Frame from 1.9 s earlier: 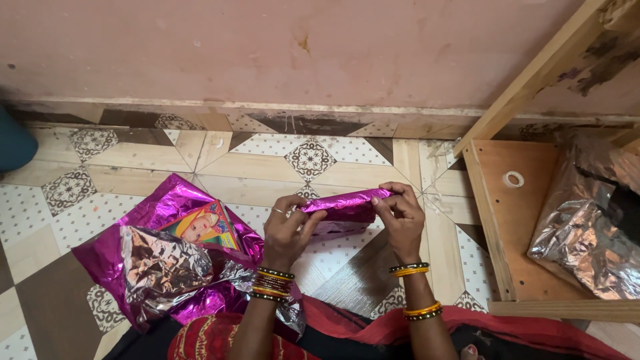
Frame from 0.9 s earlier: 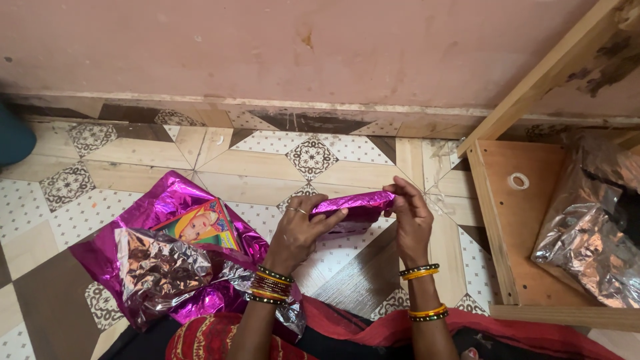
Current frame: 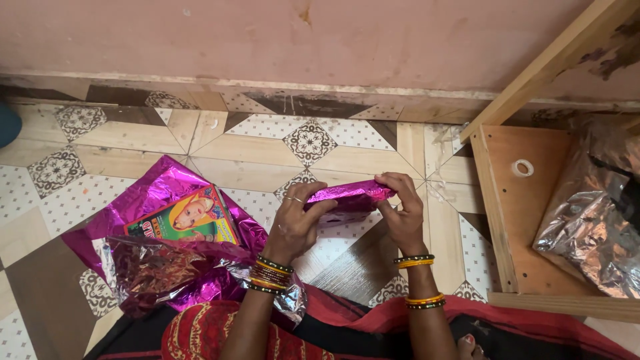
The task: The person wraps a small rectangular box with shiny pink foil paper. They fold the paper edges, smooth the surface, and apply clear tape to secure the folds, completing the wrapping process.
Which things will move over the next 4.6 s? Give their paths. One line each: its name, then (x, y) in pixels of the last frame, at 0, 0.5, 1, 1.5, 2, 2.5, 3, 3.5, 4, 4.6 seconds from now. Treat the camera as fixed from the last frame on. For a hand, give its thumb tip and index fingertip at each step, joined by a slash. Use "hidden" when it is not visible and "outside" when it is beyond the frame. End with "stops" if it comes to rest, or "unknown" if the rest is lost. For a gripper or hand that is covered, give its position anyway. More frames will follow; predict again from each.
left hand: (317, 212)/(332, 200) (319, 208)/(325, 199) (323, 210)/(324, 207) (321, 214)/(325, 209) (337, 206)/(322, 209) (337, 202)/(325, 194) (334, 201)/(330, 187) (335, 215)/(306, 175) (336, 212)/(320, 186) (322, 205)/(319, 198)
right hand: (377, 201)/(378, 177) (374, 200)/(378, 185) (378, 199)/(378, 189) (379, 197)/(380, 194) (380, 200)/(380, 195) (384, 202)/(381, 193) (380, 205)/(399, 179) (363, 211)/(391, 167) (368, 205)/(382, 177) (373, 199)/(376, 182)

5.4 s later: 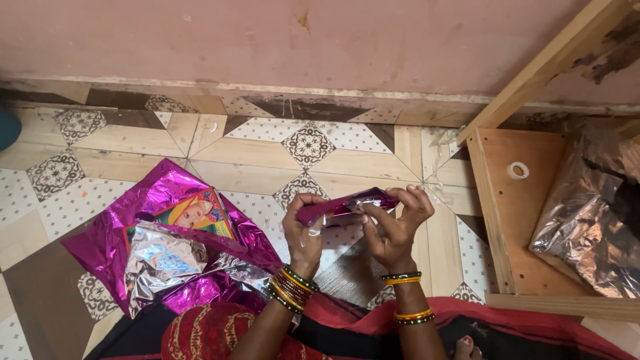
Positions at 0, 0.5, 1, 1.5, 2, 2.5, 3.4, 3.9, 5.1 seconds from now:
left hand: (326, 207)/(321, 203) (338, 216)/(319, 198) (330, 211)/(324, 202) (321, 214)/(323, 207) (317, 210)/(322, 208) (316, 215)/(320, 205) (321, 220)/(312, 204) (310, 214)/(310, 213) (325, 206)/(309, 208)
right hand: (363, 216)/(365, 208) (358, 212)/(363, 205) (363, 210)/(365, 209) (368, 207)/(372, 207) (374, 204)/(391, 196) (375, 205)/(379, 203) (381, 204)/(376, 204) (380, 207)/(372, 203) (380, 206)/(378, 199)

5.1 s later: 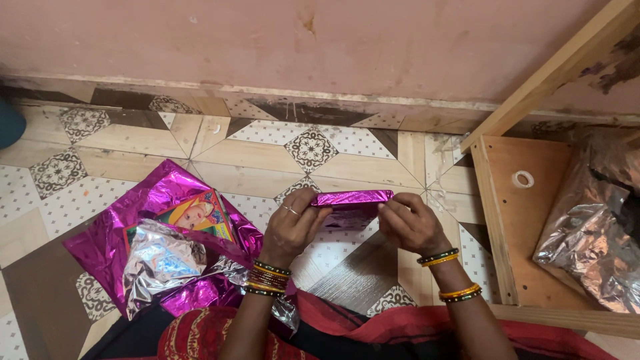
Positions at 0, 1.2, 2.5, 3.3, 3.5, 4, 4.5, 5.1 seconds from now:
box wrapped in shiny pink foil: (349, 208) (346, 194) (315, 224) stops
left hand: (328, 210)/(312, 212) (351, 226)/(346, 208) (360, 261)/(365, 220) (369, 257)/(371, 228) (370, 257)/(373, 228) (377, 246)/(370, 224) (363, 236)/(378, 221) (362, 236)/(374, 214)
right hand: (383, 211)/(382, 204) (389, 193)/(388, 189) (374, 242)/(373, 231) (379, 233)/(376, 237) (379, 235)/(378, 233) (376, 238)/(378, 234) (378, 243)/(375, 233) (376, 244)/(378, 236)

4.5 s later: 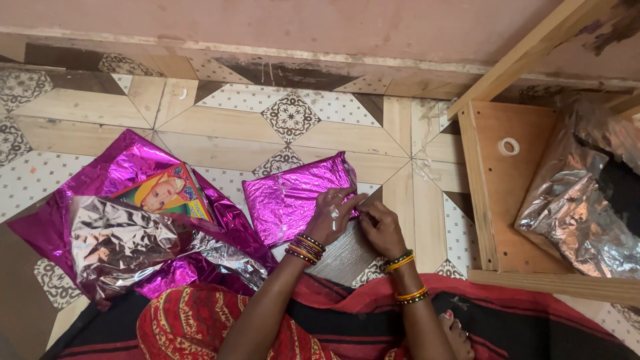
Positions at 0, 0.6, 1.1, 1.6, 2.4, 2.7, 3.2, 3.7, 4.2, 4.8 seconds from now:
left hand: (348, 211)/(363, 195) (348, 211)/(359, 188) (353, 214)/(360, 202) (352, 214)/(359, 197) (351, 214)/(358, 195) (352, 213)/(360, 197) (359, 217)/(360, 204) (360, 218)/(358, 202) (362, 214)/(358, 201) (361, 208)/(357, 203)
right hand: (363, 217)/(360, 207) (361, 217)/(363, 209) (375, 210)/(376, 201) (368, 215)/(372, 210) (376, 207)/(376, 207) (371, 207)/(374, 211) (376, 210)/(375, 208) (369, 212)/(372, 210) (368, 212)/(370, 206) (367, 211)/(367, 208)

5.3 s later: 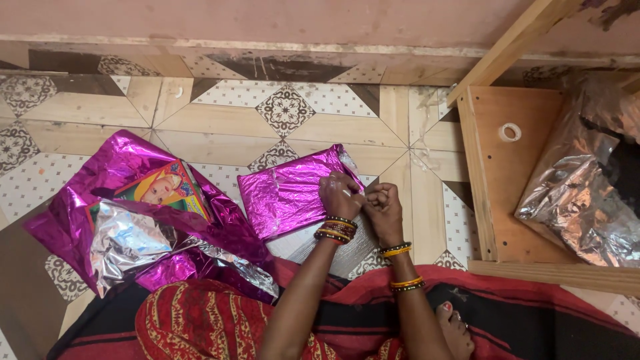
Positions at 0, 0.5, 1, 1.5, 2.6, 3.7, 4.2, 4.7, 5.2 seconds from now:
left hand: (357, 197)/(354, 192) (353, 187)/(355, 188) (349, 191)/(356, 184) (357, 188)/(351, 173) (347, 196)/(350, 191) stops
right hand: (363, 203)/(374, 188) (362, 203)/(373, 188) (358, 202)/(369, 190) (353, 208)/(358, 199) (362, 210)/(367, 198) (362, 204)/(361, 206) (355, 199)/(358, 198) (354, 200)/(360, 195) (354, 191)/(357, 189)

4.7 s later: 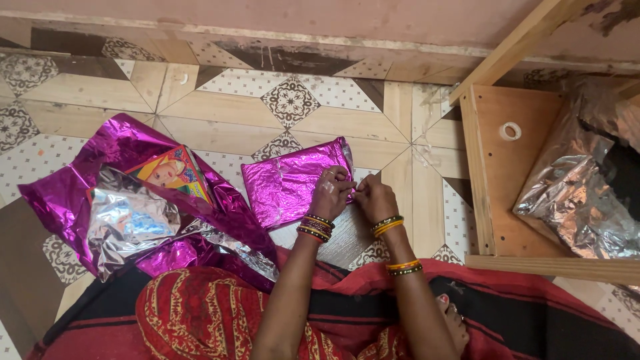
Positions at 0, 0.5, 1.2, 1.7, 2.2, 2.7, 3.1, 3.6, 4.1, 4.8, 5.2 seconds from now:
left hand: (350, 190)/(354, 185) (349, 189)/(352, 186) (346, 188)/(344, 173) (336, 190)/(347, 164) (347, 187)/(348, 179) (345, 187)/(347, 183) (341, 185)/(350, 180) (337, 185)/(343, 162) (333, 192)/(342, 162) (346, 189)/(348, 177) (347, 189)/(346, 175)
right hand: (356, 194)/(362, 190) (355, 186)/(358, 184) (352, 166)/(351, 170) (354, 172)/(347, 170) (368, 184)/(374, 173) (357, 196)/(359, 194) (353, 197)/(357, 195) (354, 194)/(357, 190) (348, 189)/(352, 182) (355, 186)/(355, 184) (354, 188)/(354, 185)

